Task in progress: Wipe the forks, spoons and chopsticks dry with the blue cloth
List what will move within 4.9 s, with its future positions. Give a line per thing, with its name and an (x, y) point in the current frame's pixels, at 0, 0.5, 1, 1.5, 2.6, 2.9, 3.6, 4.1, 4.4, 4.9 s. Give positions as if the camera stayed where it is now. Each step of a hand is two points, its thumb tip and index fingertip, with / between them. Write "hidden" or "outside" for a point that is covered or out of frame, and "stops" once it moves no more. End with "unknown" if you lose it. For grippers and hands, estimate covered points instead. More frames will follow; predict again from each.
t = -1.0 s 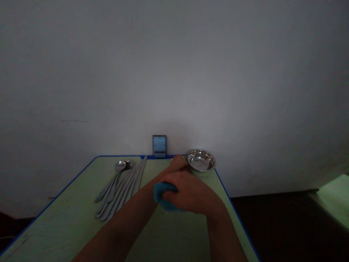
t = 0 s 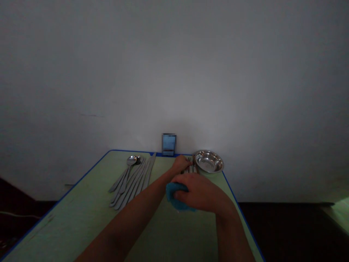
blue cloth: (176, 196) (174, 201) (174, 203) (172, 204) (172, 206) (173, 206) (172, 207) (172, 207) (172, 206) (173, 193)
steel spoon: (125, 175) (125, 175) (125, 175) (125, 175) (123, 178) (124, 177) (124, 179) (124, 182) (125, 183) (129, 173)
left hand: (192, 163)/(190, 163) (173, 162)/(171, 162) (150, 166)/(148, 166) (148, 173)/(146, 170) (129, 171)/(124, 170) (129, 170)/(125, 169) (128, 167)/(124, 169) (128, 169)/(123, 168) (129, 169)/(125, 171) (133, 165)/(134, 168)
right hand: (177, 196)/(172, 191) (175, 200)/(170, 195) (174, 202)/(169, 197) (172, 204)/(167, 198) (172, 205)/(168, 200) (173, 206)/(169, 201) (172, 205)/(168, 201) (172, 205)/(168, 200) (172, 204)/(167, 199) (170, 186)/(169, 186)

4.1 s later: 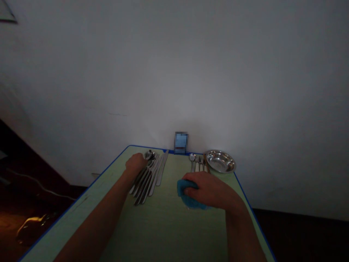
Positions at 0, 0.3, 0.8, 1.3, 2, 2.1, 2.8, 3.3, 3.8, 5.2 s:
blue cloth: (188, 194) (188, 193) (188, 182) (191, 174) (192, 158) (191, 156) (184, 154) (185, 153) (186, 153) (181, 150)
steel spoon: (142, 173) (143, 174) (146, 165) (158, 161) (167, 162) (166, 161) (164, 161) (165, 163) (166, 165) (153, 161)
left hand: (146, 161)/(142, 160) (147, 161)/(144, 163) (151, 158)/(152, 161) (167, 155)/(166, 160) (175, 154)/(175, 154) (174, 154)/(175, 154) (175, 155)/(175, 156) (177, 157)/(178, 159) (178, 158)/(178, 161) (170, 152)/(169, 155)
right hand: (188, 192)/(183, 188) (187, 191)/(183, 187) (185, 175)/(184, 176) (188, 166)/(186, 156) (191, 153)/(189, 146) (190, 152)/(188, 145) (183, 154)/(181, 147) (185, 153)/(183, 148) (186, 153)/(184, 148) (176, 160)/(177, 145)

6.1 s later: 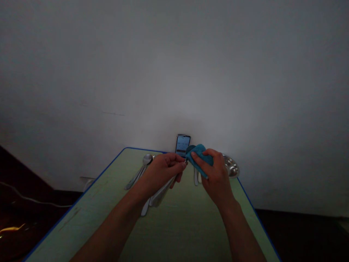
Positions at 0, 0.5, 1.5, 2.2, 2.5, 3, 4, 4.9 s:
left hand: (187, 164)/(186, 166) (186, 165)/(184, 168) (189, 166)/(186, 170) (187, 168)/(184, 173) (186, 166)/(184, 170) (187, 167)/(185, 171) (185, 164)/(184, 168) (185, 165)/(183, 167)

